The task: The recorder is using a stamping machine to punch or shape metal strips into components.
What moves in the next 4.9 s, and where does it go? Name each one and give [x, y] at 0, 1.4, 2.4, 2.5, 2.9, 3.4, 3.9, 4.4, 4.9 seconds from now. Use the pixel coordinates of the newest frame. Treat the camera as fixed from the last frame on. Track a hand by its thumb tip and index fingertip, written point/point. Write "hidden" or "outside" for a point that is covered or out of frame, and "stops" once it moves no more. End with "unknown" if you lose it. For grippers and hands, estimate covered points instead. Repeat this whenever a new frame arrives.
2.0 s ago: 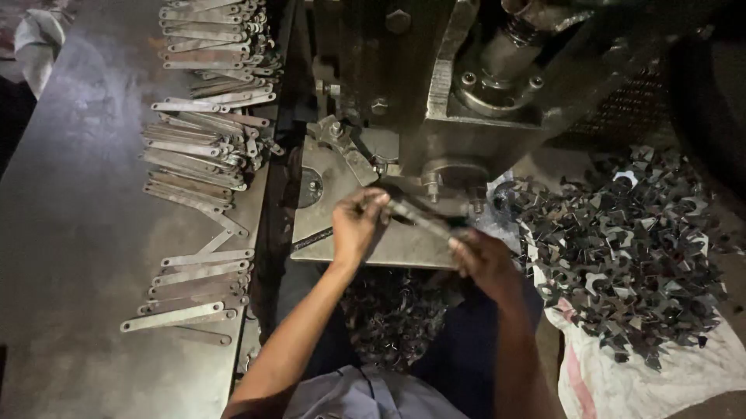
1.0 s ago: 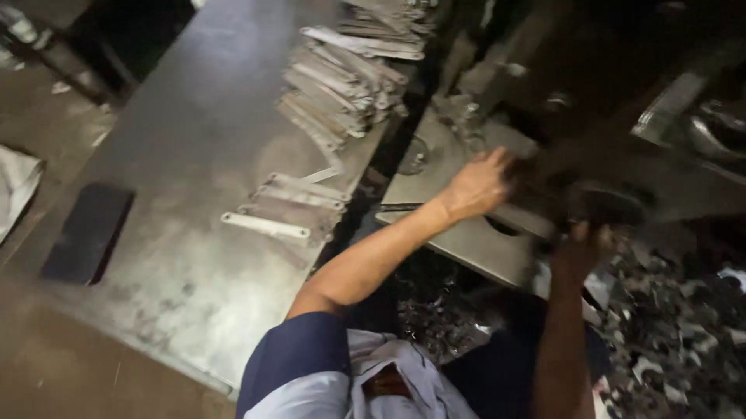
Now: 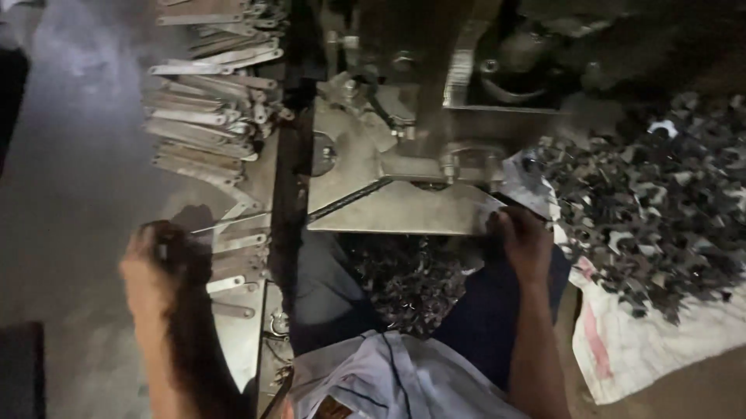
flat metal strip: [224, 223] hidden hidden hidden hidden [419, 207] stops
flat metal strip: [237, 243] [237, 243] [228, 232] [232, 229] [399, 184] hidden hidden hidden hidden
flat metal strip: hidden hidden hidden hidden [220, 235] [220, 235] [228, 230] [235, 226] [425, 166]
left hand: [183, 243]/[175, 231] [311, 192]/[316, 166] [201, 248]/[184, 238] [201, 249]/[184, 237] [358, 164]/[358, 151] [410, 147]/[409, 137] [280, 207]/[283, 185] [203, 239]/[196, 225] [393, 143]/[393, 136]
right hand: [504, 214]/[509, 211] [533, 180]/[532, 178] [490, 211]/[493, 203] [482, 211]/[484, 203] [441, 176]/[448, 171] [495, 165]/[510, 150] [526, 191]/[526, 186] [494, 225]/[497, 217] [457, 175]/[450, 180]

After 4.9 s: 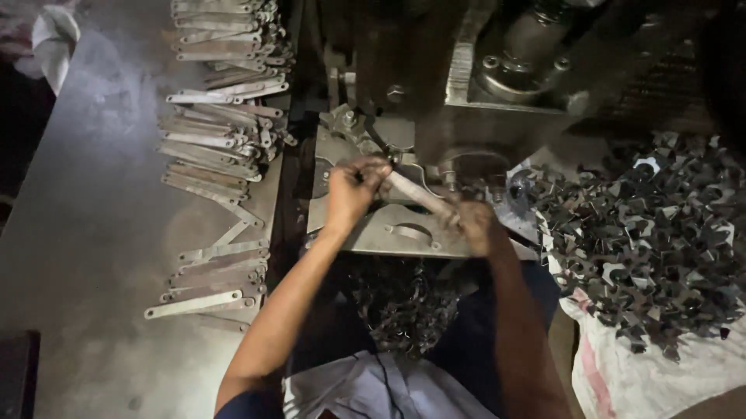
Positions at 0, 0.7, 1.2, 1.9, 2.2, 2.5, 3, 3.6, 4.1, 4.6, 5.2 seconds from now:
flat metal strip: [420, 194] hidden hidden hidden hidden [412, 224] [412, 224] [412, 224] [412, 224] hidden hidden
flat metal strip: [224, 249] [224, 249] [224, 249] [363, 220] [422, 185] hidden hidden hidden hidden [408, 236] [408, 236]
flat metal strip: hidden hidden hidden hidden [223, 263] [223, 263] [228, 254] [234, 245] [424, 186] hidden hidden
left hand: [389, 172]/[390, 167] [411, 173]/[409, 161] [200, 254]/[200, 244] [344, 211]/[341, 196] [395, 167]/[395, 163] [402, 175]/[406, 160] [286, 237]/[284, 229] [190, 262]/[192, 245] [395, 171]/[397, 166] [402, 182]/[406, 166] [176, 295]/[185, 283]
right hand: [450, 204]/[444, 209] [508, 182]/[521, 169] [498, 237]/[500, 233] [443, 217]/[453, 197] [462, 203]/[456, 198] [486, 188]/[505, 178] [504, 238]/[506, 241] [470, 245]/[474, 236] [466, 209]/[457, 200] [494, 191]/[507, 180] [496, 239]/[498, 235]

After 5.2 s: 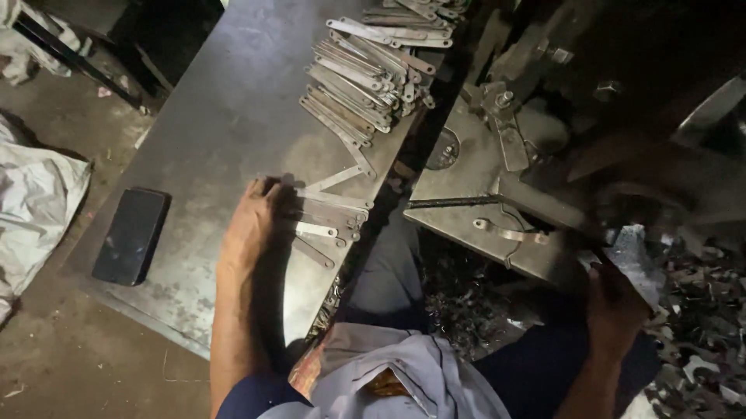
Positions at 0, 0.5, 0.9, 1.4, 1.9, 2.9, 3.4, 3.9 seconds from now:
flat metal strip: [332, 199] [331, 195] [433, 204] hidden hidden hidden [534, 225] [534, 225]
flat metal strip: hidden hidden hidden [327, 181] [327, 181] [507, 201] hidden hidden
left hand: [285, 193]/[294, 186] [291, 196]/[289, 182] [418, 186]/[431, 162] [545, 165]/[553, 155] [433, 196]/[452, 174] [505, 177]/[511, 168] [534, 174]/[539, 158] [335, 202]/[344, 182]
right hand: [596, 270]/[599, 266] [587, 272]/[594, 267] [558, 206]/[580, 199] [625, 221]/[636, 216] [609, 244]/[618, 245] [553, 214]/[565, 211] [602, 218]/[642, 210] [599, 280]/[604, 275]

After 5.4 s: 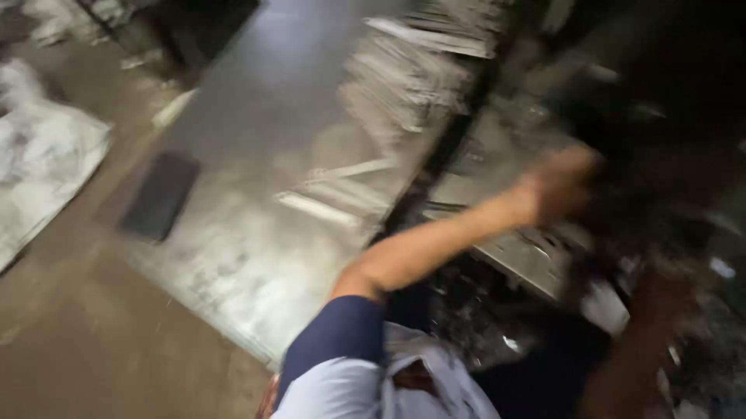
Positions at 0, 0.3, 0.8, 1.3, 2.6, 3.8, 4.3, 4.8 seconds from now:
flat metal strip: [352, 189] [352, 189] [352, 189] [415, 210] hidden hidden hidden hidden
flat metal strip: hidden hidden hidden [323, 191] [323, 191] [578, 214] hidden hidden
left hand: [577, 194]/[592, 168] [503, 203]/[522, 185] [307, 188]/[309, 173] [419, 198]/[426, 188] [389, 208]/[396, 194] [556, 182]/[560, 178] [525, 208]/[538, 194] [298, 211]/[312, 181]
right hand: [560, 215]/[584, 209] [530, 213]/[543, 204] [607, 283]/[610, 281] [558, 266]/[576, 252] [639, 325]/[632, 327] [591, 256]/[573, 259] [623, 262]/[647, 262] [586, 307]/[592, 306]

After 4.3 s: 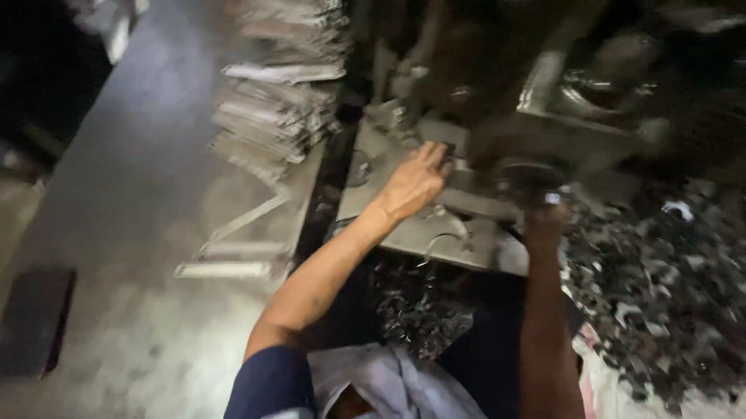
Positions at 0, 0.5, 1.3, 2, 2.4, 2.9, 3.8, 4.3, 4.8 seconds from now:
flat metal strip: [245, 248] [245, 248] [427, 204] hidden hidden hidden hidden hidden hidden
flat metal strip: hidden hidden [249, 247] [249, 247] [249, 247] [248, 238] [484, 183] hidden hidden
left hand: [436, 186]/[443, 170] [219, 260]/[225, 226] [406, 176]/[410, 165] [447, 171]/[447, 156] [262, 245]/[264, 218] [222, 262]/[229, 251] [452, 162]/[457, 156] [458, 168]/[456, 156] [333, 230]/[340, 209]
right hand: [539, 205]/[558, 198] [519, 256]/[524, 253] [477, 204]/[491, 183] [520, 194]/[550, 185] [536, 249]/[540, 243] [517, 253]/[524, 245] [507, 216]/[496, 204] [525, 192]/[545, 181] [562, 252]/[561, 247]

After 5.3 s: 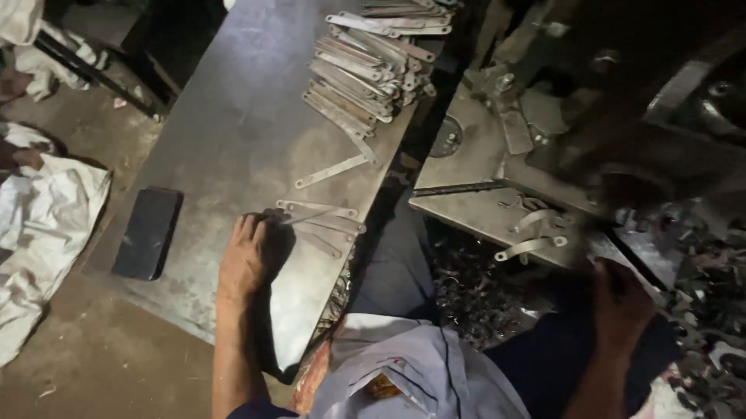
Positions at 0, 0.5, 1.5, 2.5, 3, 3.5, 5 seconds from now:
bright silver metal strip: [307, 218] [486, 207] hidden hidden hidden hidden hidden
flat metal strip: hidden hidden hidden [436, 203] [592, 165] hidden hidden
left hand: [283, 234]/[280, 215] [482, 169]/[483, 158] [469, 184]/[478, 167] [419, 183]/[429, 168] [556, 142]/[566, 136] [560, 147]/[583, 126] [539, 152]/[553, 129]
right hand: [603, 267]/[607, 264] [569, 196]/[585, 185] [649, 229]/[655, 233] [566, 218]/[585, 199] [634, 206]/[638, 196] [651, 210]/[675, 213] [622, 205]/[643, 205]

